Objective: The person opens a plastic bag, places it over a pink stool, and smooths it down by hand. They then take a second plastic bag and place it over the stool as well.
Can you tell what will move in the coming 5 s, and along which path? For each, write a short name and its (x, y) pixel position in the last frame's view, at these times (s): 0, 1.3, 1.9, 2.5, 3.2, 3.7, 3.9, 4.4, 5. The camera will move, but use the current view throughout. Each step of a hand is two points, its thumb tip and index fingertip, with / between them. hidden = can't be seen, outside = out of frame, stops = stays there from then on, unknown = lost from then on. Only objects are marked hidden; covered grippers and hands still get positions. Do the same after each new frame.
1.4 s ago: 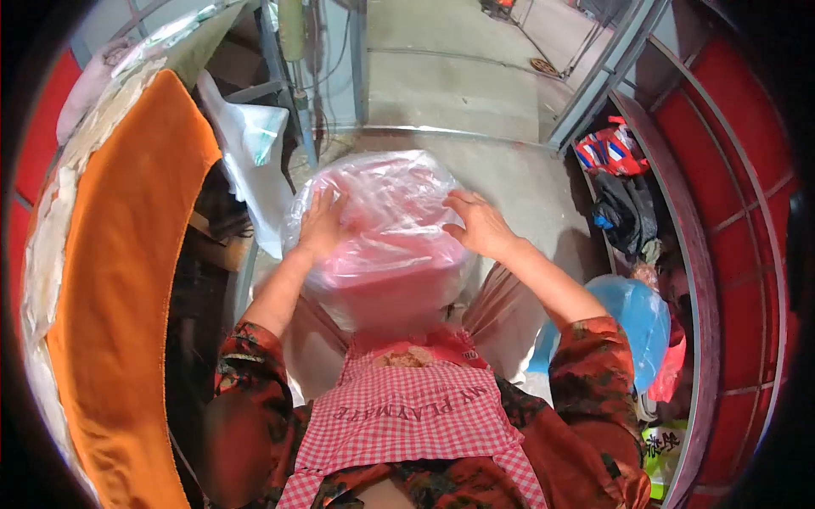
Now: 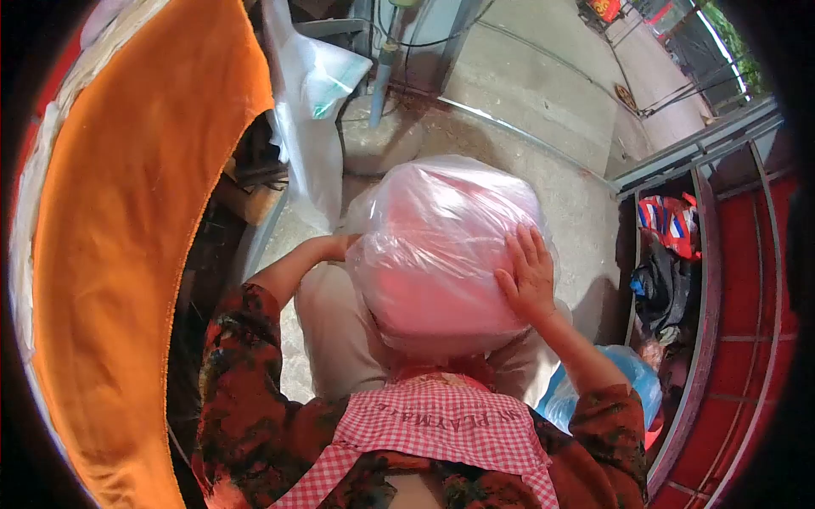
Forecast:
clear plastic bag with green logo: hidden hidden (286, 269) (288, 423) (267, 380) (301, 432) (314, 427) (273, 433) (268, 411)
clear plastic bag: hidden hidden (276, 281) (284, 413) (271, 366) (298, 405) (312, 400) (271, 413) (265, 393)
left hand: (371, 265)/(385, 244) (304, 200)/(291, 210) (287, 334)/(286, 342) (349, 475)/(345, 478) (287, 440)/(277, 419) (326, 460)/(324, 455) (311, 459)/(316, 454) (297, 477)/(287, 485) (261, 438)/(263, 437)
right hand: (500, 271)/(511, 236) (475, 259)/(475, 225) (495, 262)/(499, 226) (265, 382)/(281, 376) (307, 459)/(306, 451) (321, 432)/(299, 407) (339, 445)/(317, 431) (294, 433)/(290, 418) (279, 455)/(275, 433)

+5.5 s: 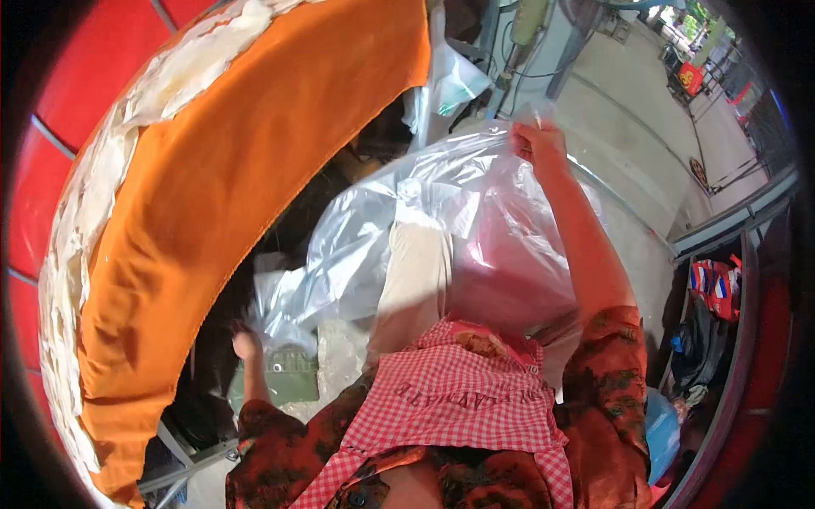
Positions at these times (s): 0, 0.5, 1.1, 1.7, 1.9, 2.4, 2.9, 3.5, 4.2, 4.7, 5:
clear plastic bag with green logo: (471, 185) (406, 187) (432, 233) (441, 249) (410, 240) (424, 188) (431, 211) hidden (554, 141) (561, 310) (560, 318)
clear plastic bag: (329, 267) (329, 332) stops
left hand: (248, 321)/(238, 315) (393, 224)/(398, 202) (416, 235)/(423, 214) (385, 263)/(386, 257) (328, 252)/(339, 245) (216, 270)/(226, 259) (372, 118)/(363, 84) unknown
right hand: (513, 123)/(515, 129) (394, 192)/(398, 172) (461, 231)/(459, 218) (414, 274)/(424, 266) (461, 205)/(471, 208) (588, 98)/(596, 116) (498, 89)/(488, 60) unknown

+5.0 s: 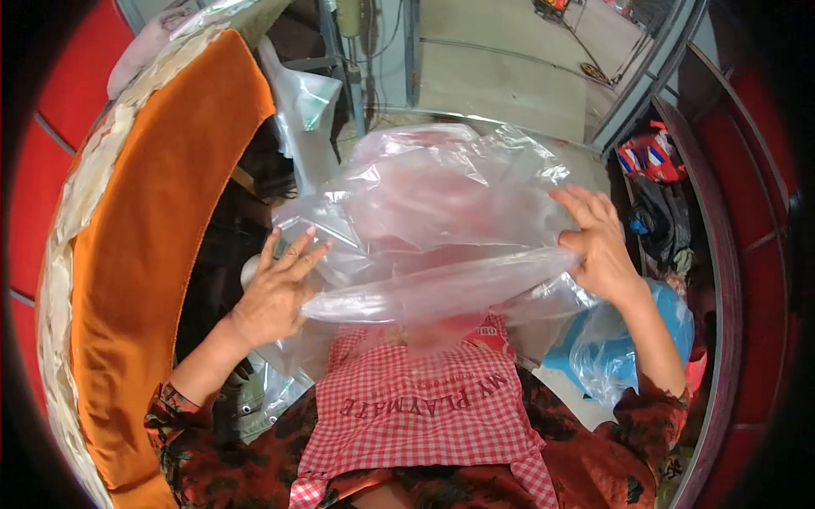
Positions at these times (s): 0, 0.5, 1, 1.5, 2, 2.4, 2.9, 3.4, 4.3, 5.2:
clear plastic bag with green logo: (433, 242) (428, 268) (419, 146) (408, 158) (412, 168) (422, 192) (439, 190) (425, 192) (432, 176) (434, 172)
left hand: (305, 303)/(312, 293) (343, 278)/(340, 290) (344, 93)/(346, 66) (395, 273)/(416, 269) (412, 178)/(418, 144) (415, 200)/(412, 158) (431, 217)/(427, 166) (428, 232)/(421, 238) (432, 221)/(435, 171) (426, 194)/(412, 154)
right hand: (575, 255)/(572, 245) (523, 279)/(525, 289) (488, 103)/(491, 107) (488, 102)/(492, 107) (475, 80)/(473, 53) (517, 283)/(513, 268) (515, 248)/(503, 247) (512, 241)/(500, 240) (446, 125)/(443, 130) (504, 179)/(504, 173)

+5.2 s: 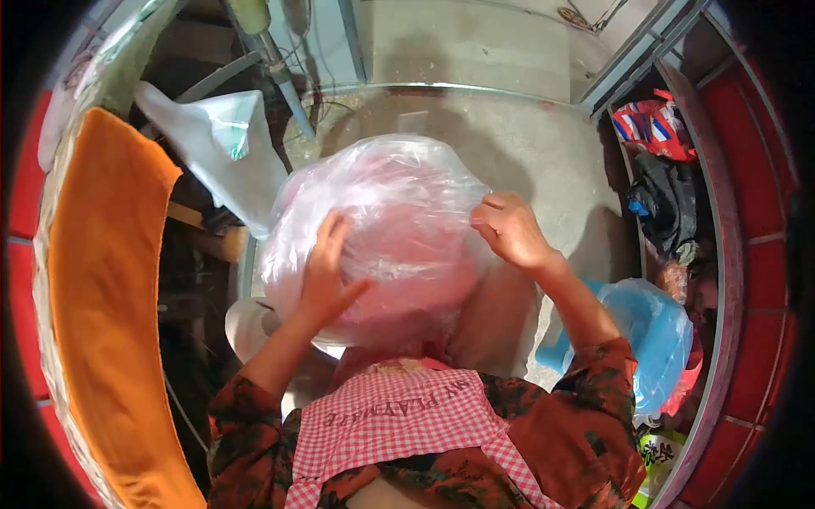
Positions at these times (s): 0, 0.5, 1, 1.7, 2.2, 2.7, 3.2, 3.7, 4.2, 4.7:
clear plastic bag with green logo: (382, 239) (380, 246) (369, 248) (368, 230) (344, 244) (371, 239) (372, 256) (376, 250) (376, 241) (371, 278)
left hand: (376, 275)/(348, 221) (346, 239)/(328, 199) (322, 210)/(321, 189) (301, 196)/(309, 198) (277, 300)/(287, 285) (300, 296)/(309, 286) (261, 235)/(262, 227) (328, 332)/(300, 311) (327, 322)/(316, 318) (314, 361)/(306, 337)
right hand: (480, 227)/(480, 221) (478, 194)/(472, 187) (416, 213)/(408, 193) (409, 240)/(392, 213) (409, 236)/(390, 209) (407, 239)/(394, 210) (490, 242)/(495, 233) (461, 306)/(471, 294) (470, 310)/(466, 303) (479, 335)/(482, 327)

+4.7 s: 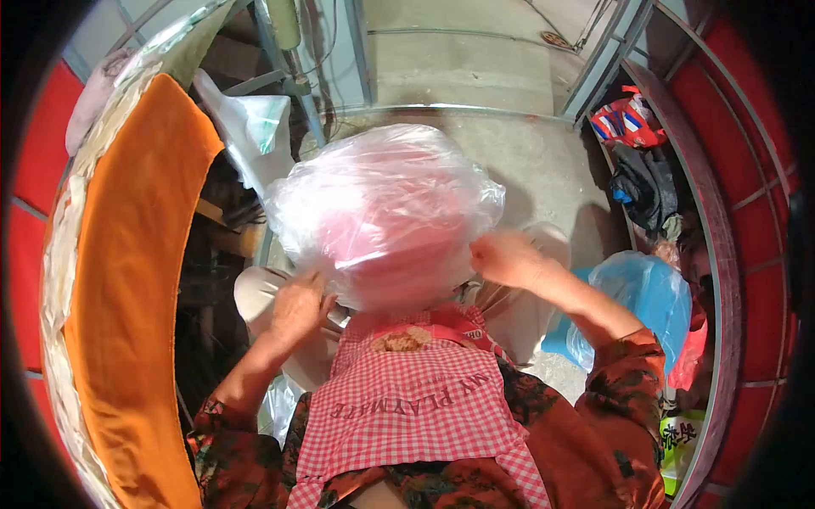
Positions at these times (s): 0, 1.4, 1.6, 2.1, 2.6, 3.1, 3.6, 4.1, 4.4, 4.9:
clear plastic bag with green logo: (386, 214) (391, 215) (387, 202) (388, 182) (388, 212) (392, 222) (397, 227) (390, 213) stops
left hand: (331, 299)/(325, 276) (319, 168)/(322, 171) (294, 160)/(303, 169) (298, 182)/(305, 185) (322, 167)/(327, 166) (328, 198)/(332, 196) (333, 254)/(336, 252) (274, 250)/(276, 243) (308, 271)/(306, 251) (325, 250)/(325, 246)
right hand: (480, 263)/(482, 258) (422, 148)/(424, 153) (434, 138)/(437, 143) (443, 127)/(442, 132) (426, 161)/(429, 163) (435, 171)/(437, 171) (449, 179)/(451, 180) (494, 177)/(493, 179) (480, 232)/(478, 231) (474, 217)/(470, 218)

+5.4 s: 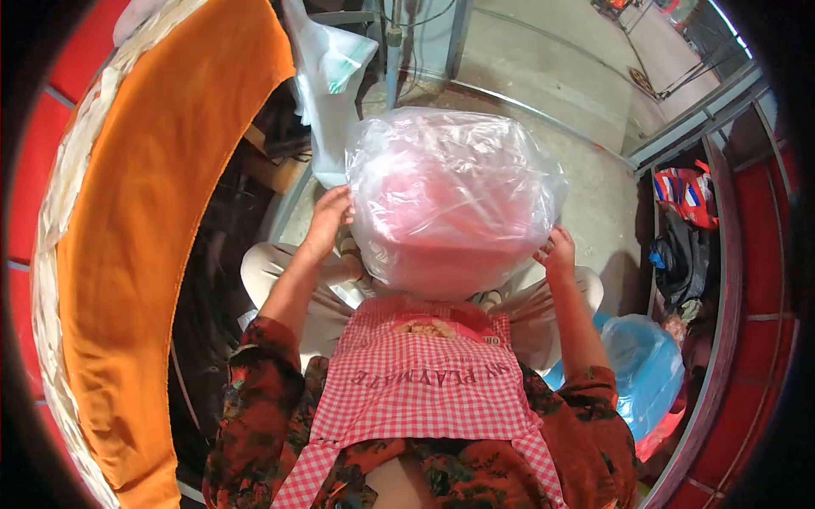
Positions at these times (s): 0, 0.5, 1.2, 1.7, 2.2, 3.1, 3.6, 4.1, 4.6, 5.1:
clear plastic bag with green logo: (452, 200) (455, 201) (471, 191) (452, 198) (469, 196) (452, 200) (448, 197) (459, 189) (441, 193) (433, 194)
left hand: (349, 201)/(354, 191) (348, 222)/(348, 223) (384, 189)/(387, 168) (439, 147)/(429, 118) (458, 159)/(457, 127) (464, 161)/(455, 128) (465, 163)/(454, 128) (466, 161)/(455, 128) (464, 157)/(455, 122) (387, 85)/(395, 80)
right hand: (548, 229)/(547, 225) (556, 209)/(552, 209) (593, 161)/(588, 157) (492, 115)/(489, 134) (592, 192)/(585, 200) (510, 281)/(507, 264) (488, 278)/(493, 257) (560, 137)/(552, 138) (499, 132)/(492, 140) (478, 152)/(481, 125)

